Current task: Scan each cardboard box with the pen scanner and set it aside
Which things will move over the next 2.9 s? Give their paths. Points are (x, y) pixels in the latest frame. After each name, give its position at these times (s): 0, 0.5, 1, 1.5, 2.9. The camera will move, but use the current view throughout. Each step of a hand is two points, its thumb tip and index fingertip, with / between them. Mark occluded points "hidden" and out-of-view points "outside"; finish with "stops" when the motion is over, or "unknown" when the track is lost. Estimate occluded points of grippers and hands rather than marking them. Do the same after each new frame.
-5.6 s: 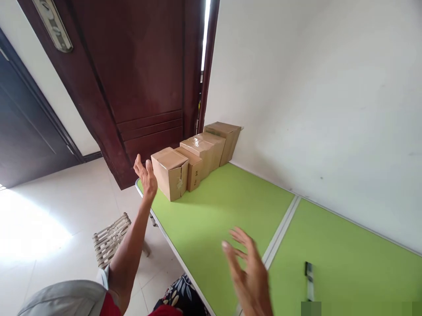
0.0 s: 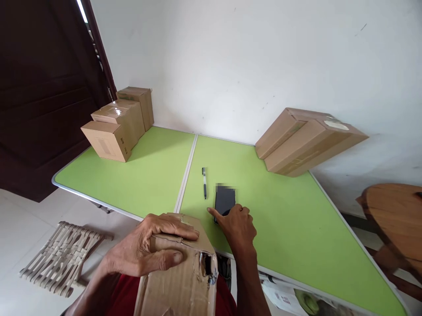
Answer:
black and grey pen: (204, 183) (204, 183) (235, 190) (259, 291) (210, 185)
cardboard box with torn corner: (178, 276) (177, 275) (173, 286) (176, 296) (179, 263)
left hand: (183, 260)/(201, 238) (184, 258)/(201, 238) (182, 258)/(199, 239) (182, 260)/(199, 239) (175, 257)/(183, 236)
right hand: (214, 207)/(235, 209) (204, 190)/(213, 187) (220, 189)/(220, 194) (233, 266)/(225, 265) (210, 200)/(223, 198)

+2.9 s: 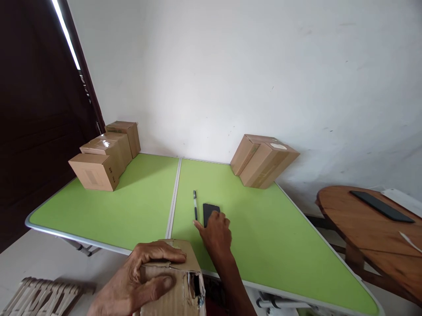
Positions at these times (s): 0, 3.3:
smartphone: (211, 215) (250, 286)
cardboard box with torn corner: (173, 285) (175, 310)
left hand: (168, 279)/(174, 257) (173, 272)/(180, 255)
right hand: (198, 220)/(209, 217) (281, 289)/(241, 272)

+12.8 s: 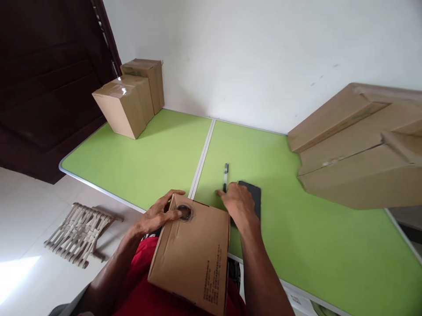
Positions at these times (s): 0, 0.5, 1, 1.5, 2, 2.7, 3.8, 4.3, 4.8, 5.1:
smartphone: (253, 200) (253, 200) (253, 200) (253, 200) (253, 200) (250, 206) (206, 255) (196, 254) (200, 257) (199, 261)
black and grey pen: (226, 178) (272, 210) (236, 235) (240, 219) (225, 172) (220, 176) stops
small cardboard box with round hole: (193, 253) (196, 255) (198, 259) (202, 260) (203, 257) (201, 257) (179, 265) (176, 263) stops
left hand: (183, 213)/(185, 194) (185, 237)/(181, 185) (193, 239)/(190, 188) (192, 237)/(190, 188) (190, 236)/(189, 189) (188, 235)/(187, 188) (188, 236)/(189, 189) stops
right hand: (219, 190)/(221, 195) (226, 195)/(226, 198) (201, 219)/(197, 215) (209, 217)/(209, 222) (215, 176)/(220, 182) (229, 209)/(255, 214) (221, 245)/(201, 233) (220, 246)/(196, 233) (222, 248)/(194, 236) (230, 246)/(193, 239)

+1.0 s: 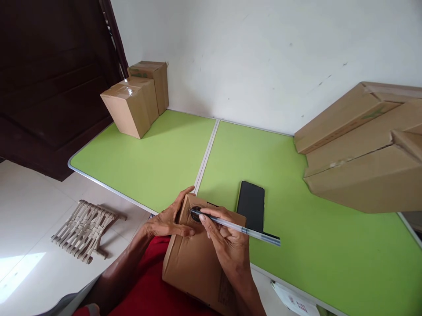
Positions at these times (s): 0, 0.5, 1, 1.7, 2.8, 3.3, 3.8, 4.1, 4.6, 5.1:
smartphone: (251, 205) (251, 205) (251, 205) (251, 203) (206, 240) (197, 241) (200, 243) (199, 245) (201, 246) (204, 246)
black and grey pen: (236, 227) (240, 212) (228, 171) (223, 175) stops
small cardboard box with round hole: (199, 255) (203, 255) (204, 253) (203, 253) (181, 260) (177, 258) (176, 257) stops
right hand: (203, 215)/(199, 211) (211, 214)/(211, 219) (218, 175)/(223, 181) (232, 208)/(258, 214) (222, 240)/(203, 229) (221, 242)/(198, 230) (223, 243)/(196, 233) (231, 242)/(195, 235) (225, 238)/(192, 233) (228, 238)/(196, 233)

